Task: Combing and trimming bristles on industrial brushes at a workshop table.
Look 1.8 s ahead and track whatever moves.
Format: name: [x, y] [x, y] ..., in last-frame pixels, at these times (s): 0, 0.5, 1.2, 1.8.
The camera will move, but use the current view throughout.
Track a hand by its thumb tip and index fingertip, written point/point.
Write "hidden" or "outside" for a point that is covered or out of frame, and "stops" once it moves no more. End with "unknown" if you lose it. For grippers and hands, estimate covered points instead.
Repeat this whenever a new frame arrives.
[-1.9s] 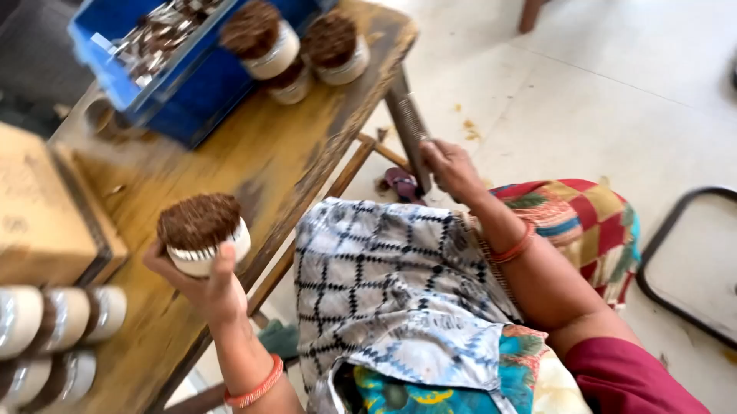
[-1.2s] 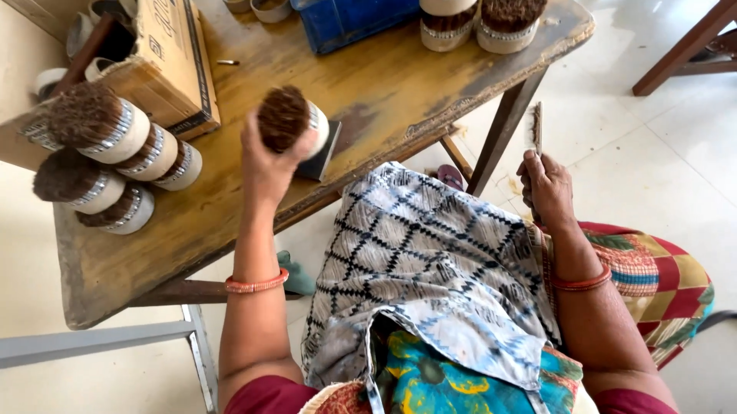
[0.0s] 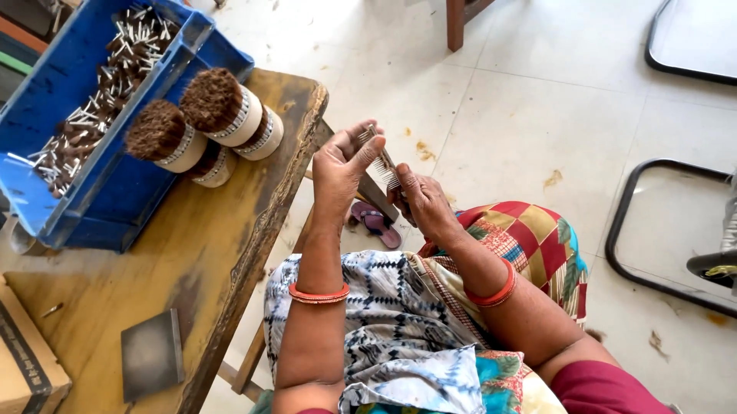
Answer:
metal comb: [386, 170] [453, 118] [439, 136] [435, 140]
left hand: [382, 140]/[372, 121] [364, 145]/[345, 148] [370, 301]/[352, 265] [350, 279]/[325, 259]
right hand: [404, 163]/[395, 201] [467, 129]/[435, 159] [455, 136]/[434, 164] [449, 142]/[429, 170]

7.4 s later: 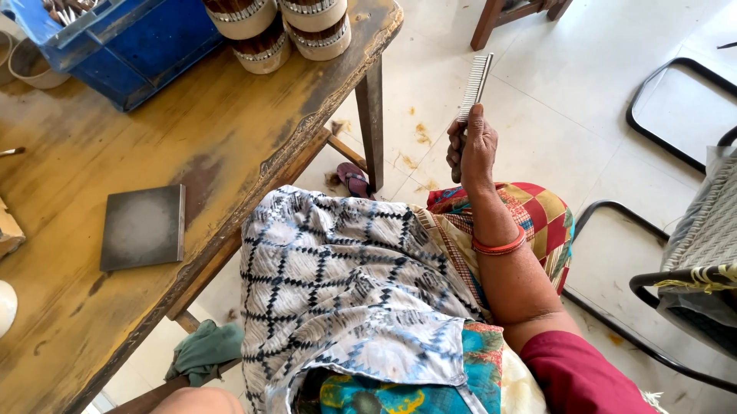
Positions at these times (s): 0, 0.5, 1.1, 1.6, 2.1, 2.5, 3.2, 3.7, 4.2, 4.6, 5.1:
metal comb: [474, 94] [478, 91] [487, 77] [470, 73] [470, 66] [440, 87] [391, 125] [372, 136] [357, 150] [347, 148] [367, 141]
round bundle of brown brushes: hidden hidden outside outside outside outside [362, 122] [342, 141] [340, 146] [334, 148] [332, 144]
right hand: [481, 106]/[457, 131] [484, 106]/[459, 131] [493, 93]/[468, 120] [481, 77]/[460, 107] [476, 76]/[458, 106] [437, 117]/[435, 108] [411, 142]/[404, 122] [395, 153]/[384, 134] [381, 167]/[369, 140] [372, 162]/[364, 135] [387, 155]/[378, 127]

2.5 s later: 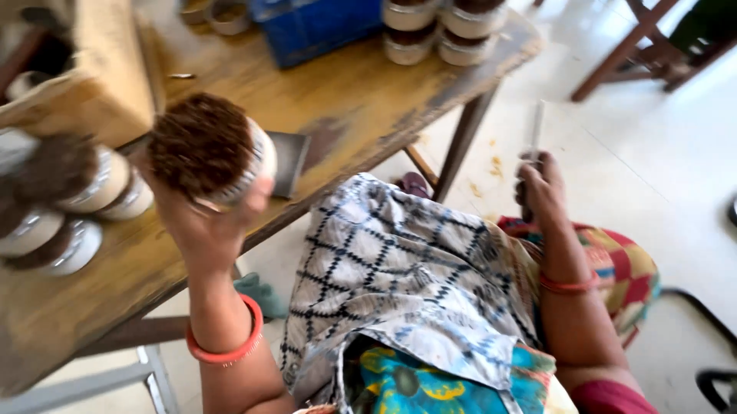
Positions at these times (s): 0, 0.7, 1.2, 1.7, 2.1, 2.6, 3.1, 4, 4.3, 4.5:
metal comb: [537, 140] [480, 165] [459, 170] [442, 179] [429, 174] [455, 173] [436, 172] [481, 152] [460, 171] [440, 179]
round bundle of brown brushes: [213, 152] [460, 155] [433, 167] [429, 171] [422, 171] [423, 168] [425, 168] [482, 226] [431, 168] [429, 172]
left hand: [268, 187]/[180, 144] [425, 159]/[429, 152] [413, 172]/[423, 171] [408, 178]/[420, 172] [408, 185]/[409, 170] [408, 180]/[415, 169] [408, 188]/[404, 163] [444, 223]/[450, 196] [411, 180]/[424, 171] [410, 183]/[418, 172]
right hand: [525, 168]/[525, 159] [495, 185]/[494, 165] [477, 191]/[471, 171] [459, 201]/[456, 173] [449, 193]/[449, 167] [469, 191]/[470, 164] [450, 194]/[450, 168] [476, 177]/[478, 160] [472, 185]/[476, 158] [455, 198]/[452, 170]

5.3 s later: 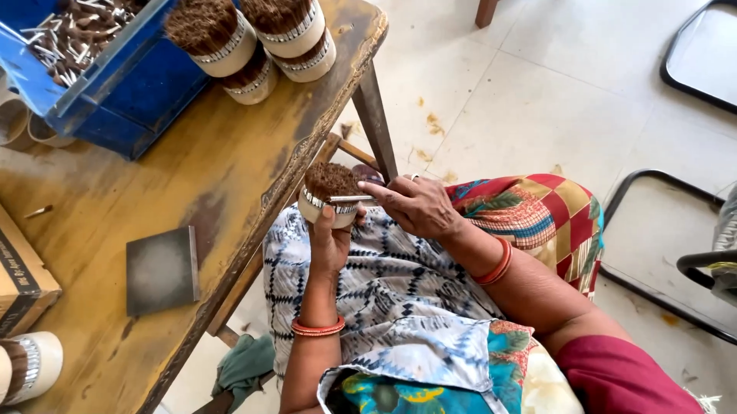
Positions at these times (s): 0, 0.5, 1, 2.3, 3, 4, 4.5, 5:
metal comb: [356, 198] [359, 185] [356, 200] [356, 194] [376, 195] [382, 164] [359, 187] [383, 171]
round bundle of brown brushes: [329, 194] [329, 200] [331, 199] [329, 198] [327, 200] [338, 208] [341, 203] [340, 191]
left hand: [331, 209]/[334, 185] [336, 219]/[330, 184] [329, 212]/[335, 186] [337, 216]/[317, 183] [335, 215]/[332, 187] [346, 226]/[326, 184] [346, 221]/[326, 188] [339, 209]/[347, 187]
right hand: [383, 202]/[366, 181] [374, 199]/[363, 176] [380, 205]/[363, 183] [374, 207]/[359, 182] [394, 193]/[384, 167] [398, 172]/[389, 144] [376, 201]/[361, 173] [398, 181]/[390, 153]

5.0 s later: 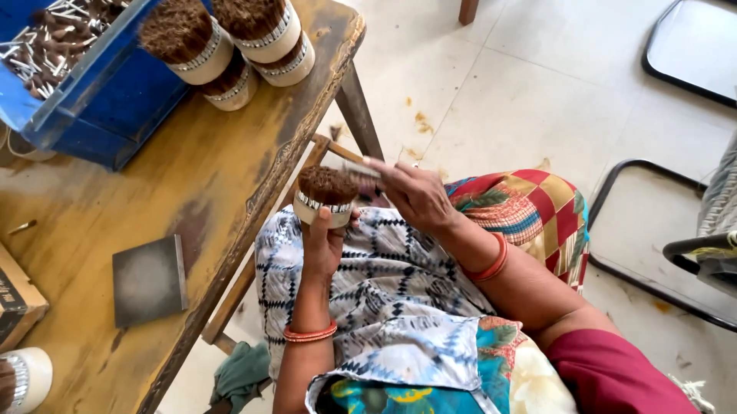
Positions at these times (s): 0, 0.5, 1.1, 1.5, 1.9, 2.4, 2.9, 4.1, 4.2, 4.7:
metal comb: [366, 175] [343, 193] [361, 179] [341, 206] [333, 187] [345, 212] [338, 190] [380, 132] [377, 129] [384, 133]
round bundle of brown brushes: [325, 197] [329, 209] [320, 208] [317, 208] [321, 210] [311, 205] [323, 211] [108, 276] [119, 277] [127, 281]
left hand: [324, 215]/[332, 192] [331, 225]/[312, 193] [327, 228]/[326, 198] [323, 228]/[304, 194] [325, 227]/[306, 192] [312, 225]/[323, 199] [329, 230]/[306, 195] [151, 282]/[93, 274] [159, 274]/[89, 281] [170, 282]/[104, 272]
right hand: [382, 184]/[372, 156] [363, 206]/[346, 179] [381, 192]/[370, 167] [360, 215]/[341, 189] [355, 200]/[339, 173] [371, 205]/[353, 182] [357, 203]/[341, 176] [389, 155]/[387, 149] stops

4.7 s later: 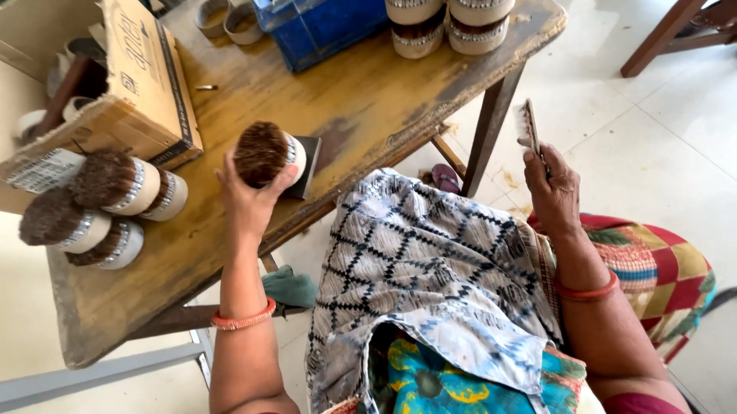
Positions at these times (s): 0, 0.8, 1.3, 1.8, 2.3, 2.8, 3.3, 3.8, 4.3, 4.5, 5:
metal comb: [531, 131] [534, 123] [512, 136] [542, 118] [538, 113] [517, 135] [511, 143] [473, 160] [466, 146] [499, 116] [461, 165]
round bundle of brown brushes: [269, 156] outside outside stops
round bundle of brown brushes: [64, 222] [64, 222] [64, 222] [64, 222] [42, 207] [371, 187] [479, 146] [456, 152] [466, 161] [494, 176] [448, 163]
left hand: [299, 173]/[252, 142] outside [517, 123]/[517, 109] [247, 305]/[235, 302] [99, 207]/[14, 216] [376, 232]/[352, 161] [474, 154]/[476, 140] [453, 163]/[446, 140] [465, 182]/[447, 148] [484, 205]/[476, 153] [444, 178]/[428, 144]
right hand: [528, 152]/[522, 143] [533, 146]/[529, 142] [537, 144]/[520, 133] [558, 137]/[534, 134] [542, 131]/[526, 128] [519, 161]/[519, 139] [523, 172]/[526, 139] [489, 184]/[489, 151] [483, 173]/[487, 146] [511, 149]/[519, 123] [472, 184]/[472, 152]

